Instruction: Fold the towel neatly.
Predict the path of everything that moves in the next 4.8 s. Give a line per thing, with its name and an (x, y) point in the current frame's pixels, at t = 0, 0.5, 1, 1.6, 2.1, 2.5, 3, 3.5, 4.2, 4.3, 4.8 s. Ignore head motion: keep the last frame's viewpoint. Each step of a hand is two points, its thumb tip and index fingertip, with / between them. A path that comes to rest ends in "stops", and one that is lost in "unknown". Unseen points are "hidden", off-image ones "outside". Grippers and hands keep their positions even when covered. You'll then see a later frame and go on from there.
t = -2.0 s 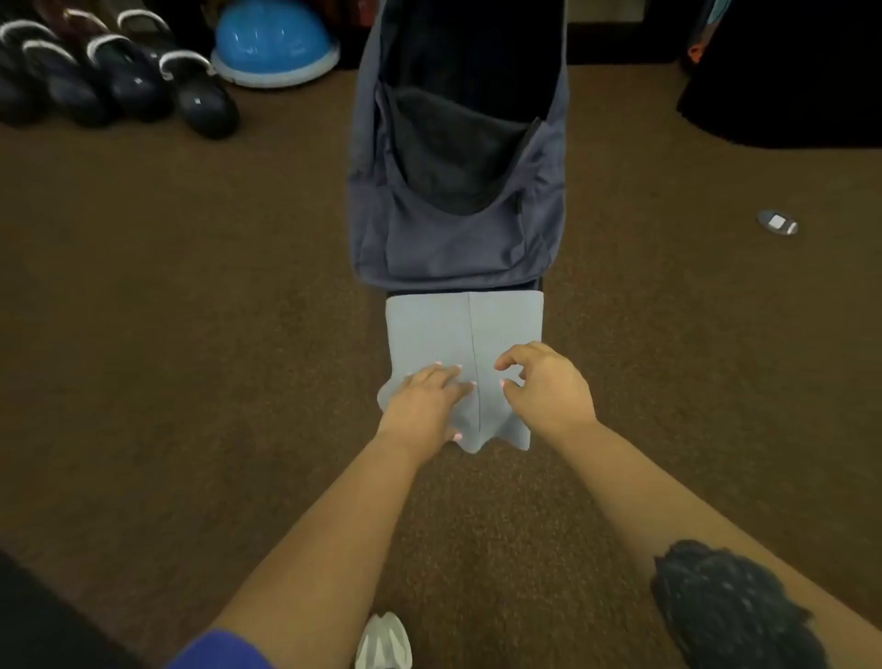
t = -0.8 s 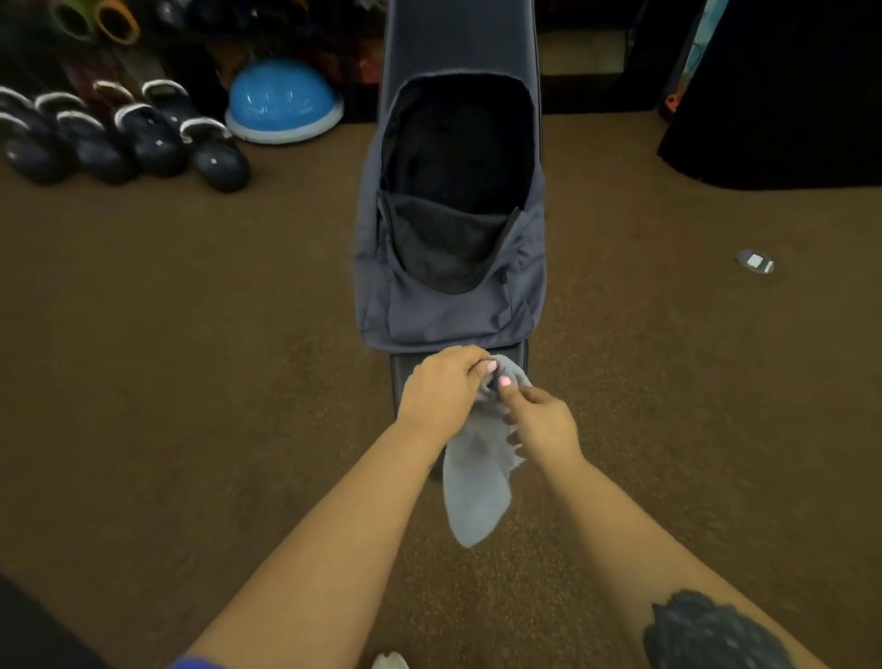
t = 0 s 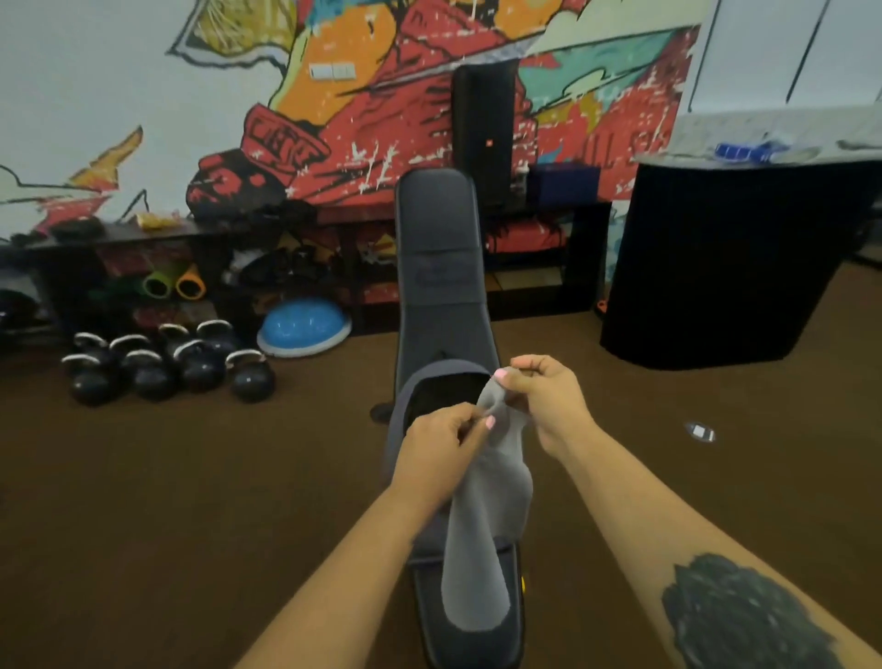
gray towel: (488, 497) (479, 368) (506, 321) (540, 305) (539, 331) (504, 338) (473, 346) (492, 338) (495, 317) (491, 317) (486, 316)
left hand: (490, 415)/(489, 424) (411, 360)/(418, 393) (440, 312)/(499, 343) (503, 323)/(500, 309) (449, 301)/(426, 304) (416, 277)/(415, 251) (395, 253)/(390, 236) (404, 249)/(405, 243) (387, 210)/(395, 214) (383, 211)/(389, 215) (367, 222)/(373, 227)
right hand: (497, 375)/(506, 365) (475, 250)/(468, 233) (510, 166)/(491, 147) (589, 175)/(575, 156) (617, 194)/(614, 173) (587, 234)/(582, 221) (552, 286)/(544, 272) (570, 250)/(574, 250) (591, 208)/(592, 207) (590, 209)/(591, 207) (577, 197)/(580, 204)

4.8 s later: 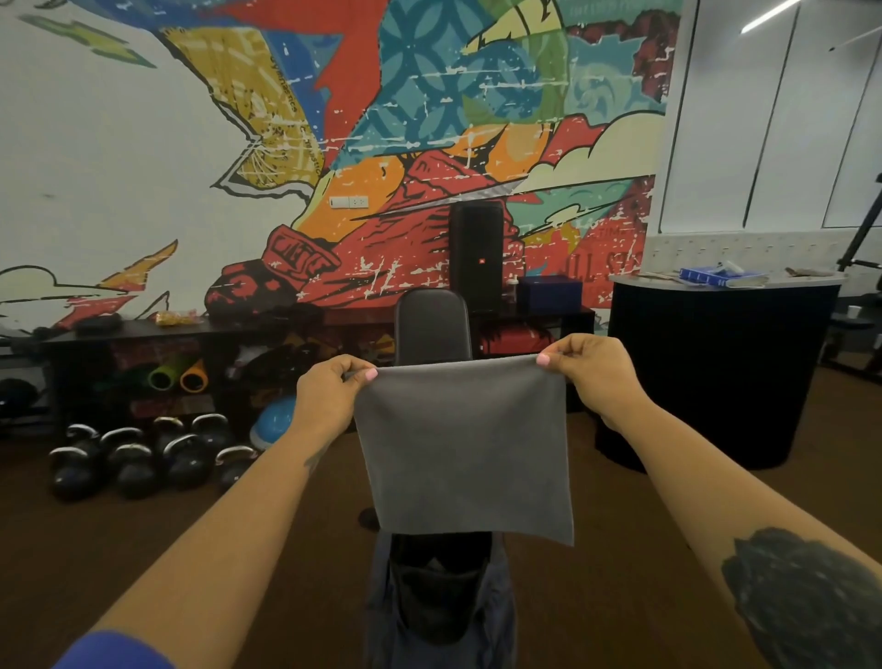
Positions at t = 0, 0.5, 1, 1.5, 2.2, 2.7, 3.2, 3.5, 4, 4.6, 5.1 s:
gray towel: (466, 448) (520, 490) (451, 465) (428, 421) (437, 418) (438, 423) (441, 423) (441, 425) (464, 446) (473, 452) (475, 470)
left hand: (370, 366)/(375, 369) (513, 388)/(501, 381) (486, 355)/(479, 357) (396, 310)/(398, 314) (363, 329)/(363, 325) (352, 324)/(357, 329) (350, 330)/(356, 329) (348, 328)/(355, 330) (397, 351)/(401, 361) (466, 365)/(483, 360) (485, 376)/(482, 371)
right hand: (536, 355)/(539, 360) (469, 374)/(482, 369) (467, 402)/(472, 385) (491, 414)/(499, 415) (521, 364)/(525, 353) (533, 351)/(527, 345) (538, 359)/(539, 343) (542, 350)/(540, 343) (548, 352)/(553, 355) (493, 352)/(497, 351) (485, 356)/(478, 357)

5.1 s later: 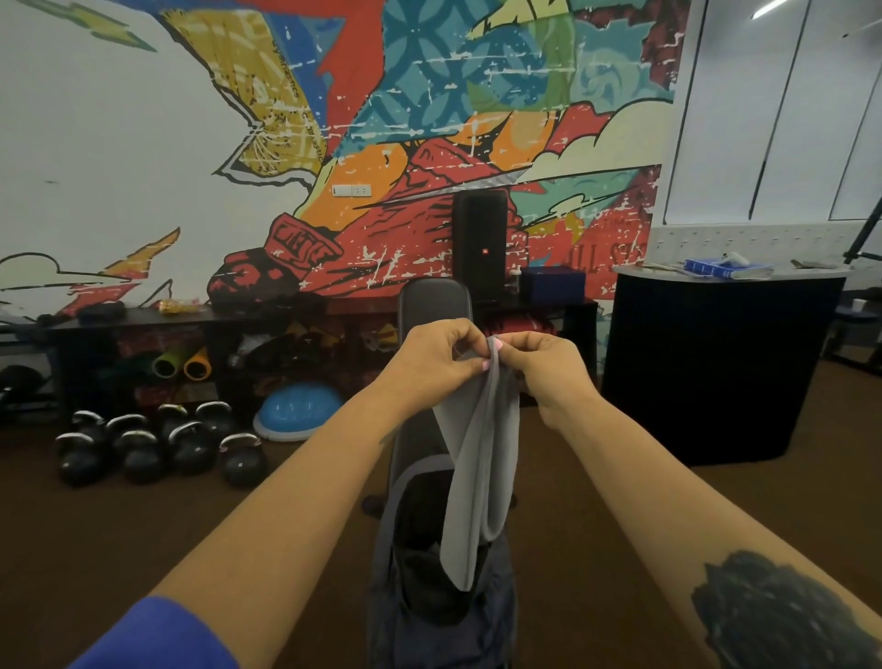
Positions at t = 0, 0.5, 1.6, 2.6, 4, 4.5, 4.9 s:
gray towel: (481, 452) (489, 433) (465, 423) (484, 373) (470, 406) (498, 418) (492, 424)
left hand: (492, 361)/(488, 355) (486, 378)/(466, 360) (463, 357)/(449, 321) (429, 429)/(429, 422) (460, 402)/(470, 382) (470, 429)/(493, 399) (472, 418)/(487, 395)
right hand: (491, 341)/(484, 342) (498, 340)/(493, 336) (474, 358)/(490, 328) (499, 275)/(507, 285) (450, 394)/(465, 402) (475, 364)/(476, 341) (480, 372)/(475, 367)

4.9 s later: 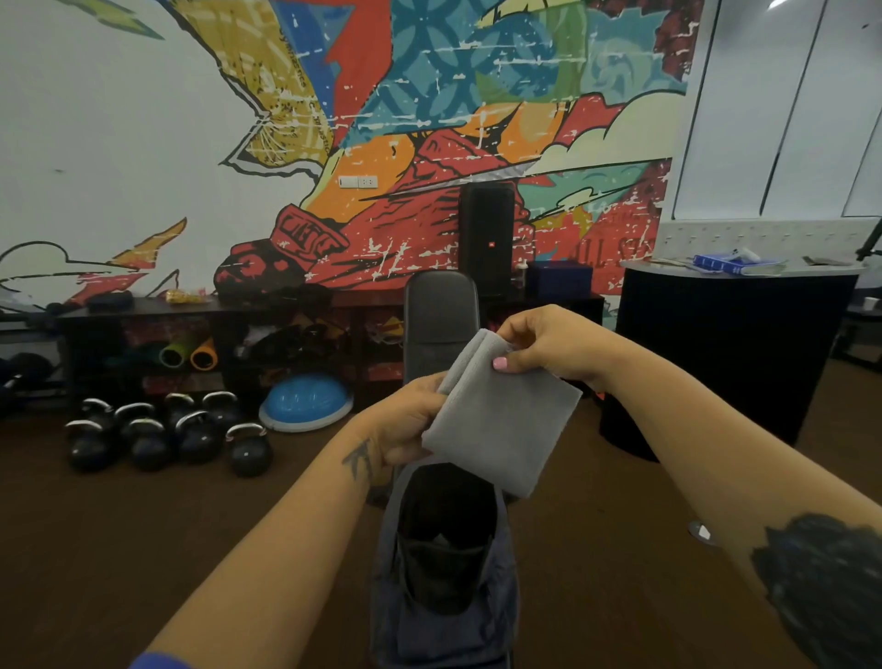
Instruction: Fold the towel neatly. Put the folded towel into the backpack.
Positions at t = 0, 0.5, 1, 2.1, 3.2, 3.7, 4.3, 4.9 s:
gray towel: (502, 415) (505, 404) (494, 406) (445, 411) (466, 421) (462, 451) (448, 482) (449, 483)
blue-gray backpack: (445, 557) (445, 557) (445, 557) (445, 557) (445, 557) (445, 557) (446, 550) (445, 537)
left hand: (482, 409)/(497, 386) (447, 414)/(479, 393) (459, 381)/(454, 390) (420, 405)/(423, 380) (445, 438)/(451, 419) (431, 499)/(440, 490) (459, 531)/(443, 524) (456, 553)/(443, 514)
right hand: (490, 363)/(485, 358) (498, 355)/(503, 356) (504, 351)/(508, 359) (478, 385)/(461, 367) (477, 422)/(469, 400) (479, 447)/(461, 447) (463, 484)/(443, 485) (465, 480)/(450, 476)

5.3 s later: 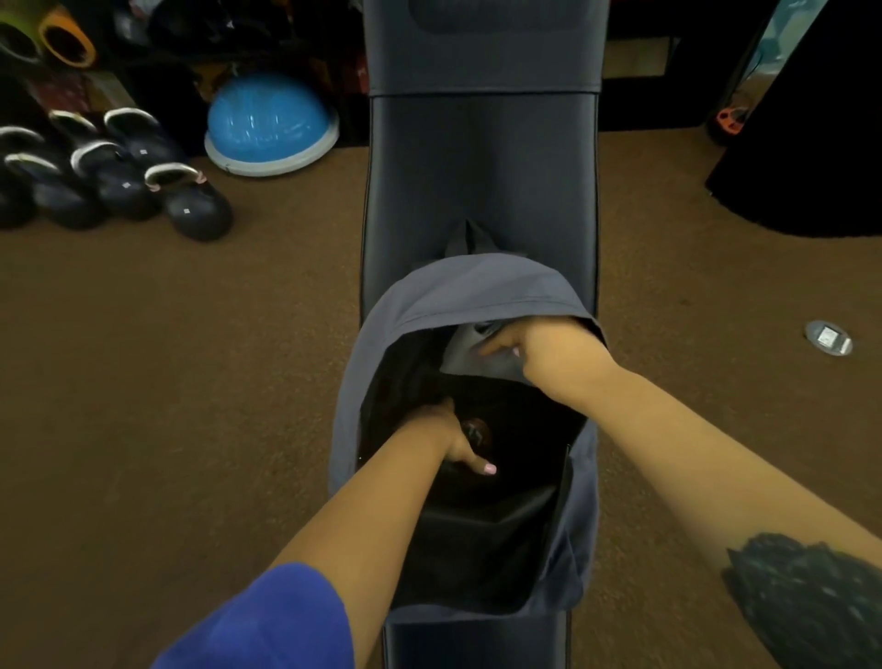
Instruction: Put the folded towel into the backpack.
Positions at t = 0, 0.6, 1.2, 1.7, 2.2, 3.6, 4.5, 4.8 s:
gray towel: (478, 355) (460, 375) (444, 437) (463, 421) hidden hidden hidden hidden
blue-gray backpack: (469, 448) (469, 449) (477, 461) (472, 450) (467, 445) (482, 470) (484, 452) (483, 448)
orange and black patterned pouch: (477, 435) (477, 435) (477, 435) (477, 435) (477, 435) (477, 435) (464, 462) (462, 462)
left hand: (493, 471)/(451, 400) (500, 512)/(460, 454) (495, 537)/(462, 471) (500, 514)/(469, 449) (491, 425)/(481, 398) (475, 558)/(469, 558) (464, 614)/(417, 584) (394, 604)/(428, 561)
right hand: (506, 351)/(485, 329) (485, 365)/(454, 378) (458, 447)/(456, 451) (490, 409)/(465, 398) (478, 499)/(484, 417) (544, 457)/(557, 402) (458, 515)/(465, 472) (449, 505)/(447, 494)

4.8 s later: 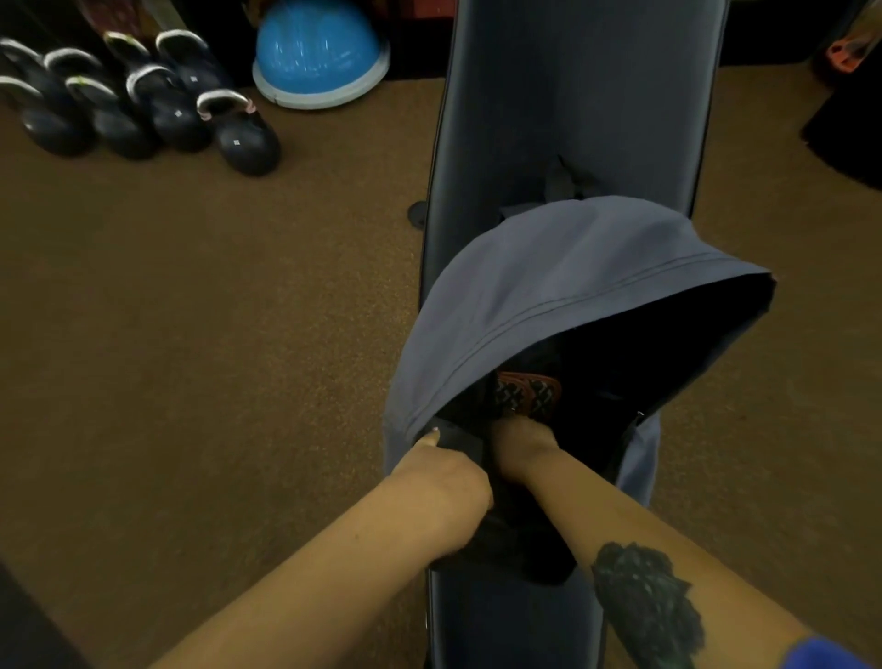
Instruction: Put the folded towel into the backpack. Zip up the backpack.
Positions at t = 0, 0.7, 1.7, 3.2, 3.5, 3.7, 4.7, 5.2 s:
orange and black patterned pouch: (526, 396) (526, 393) hidden hidden (493, 455) (493, 455) hidden hidden
left hand: (454, 522)/(484, 488) (446, 498)/(459, 488) (448, 492)/(449, 494) (443, 494)/(454, 486) (447, 485)/(453, 483) (455, 486)/(451, 485) (476, 397)/(455, 418) (469, 391)/(453, 422)
right hand: (500, 442)/(496, 433) (478, 445)/(471, 426) (543, 366)/(537, 369) (499, 432)/(495, 423) (515, 396)/(508, 389) (569, 383)/(565, 380) (625, 472)/(618, 408) (586, 449)/(580, 406)

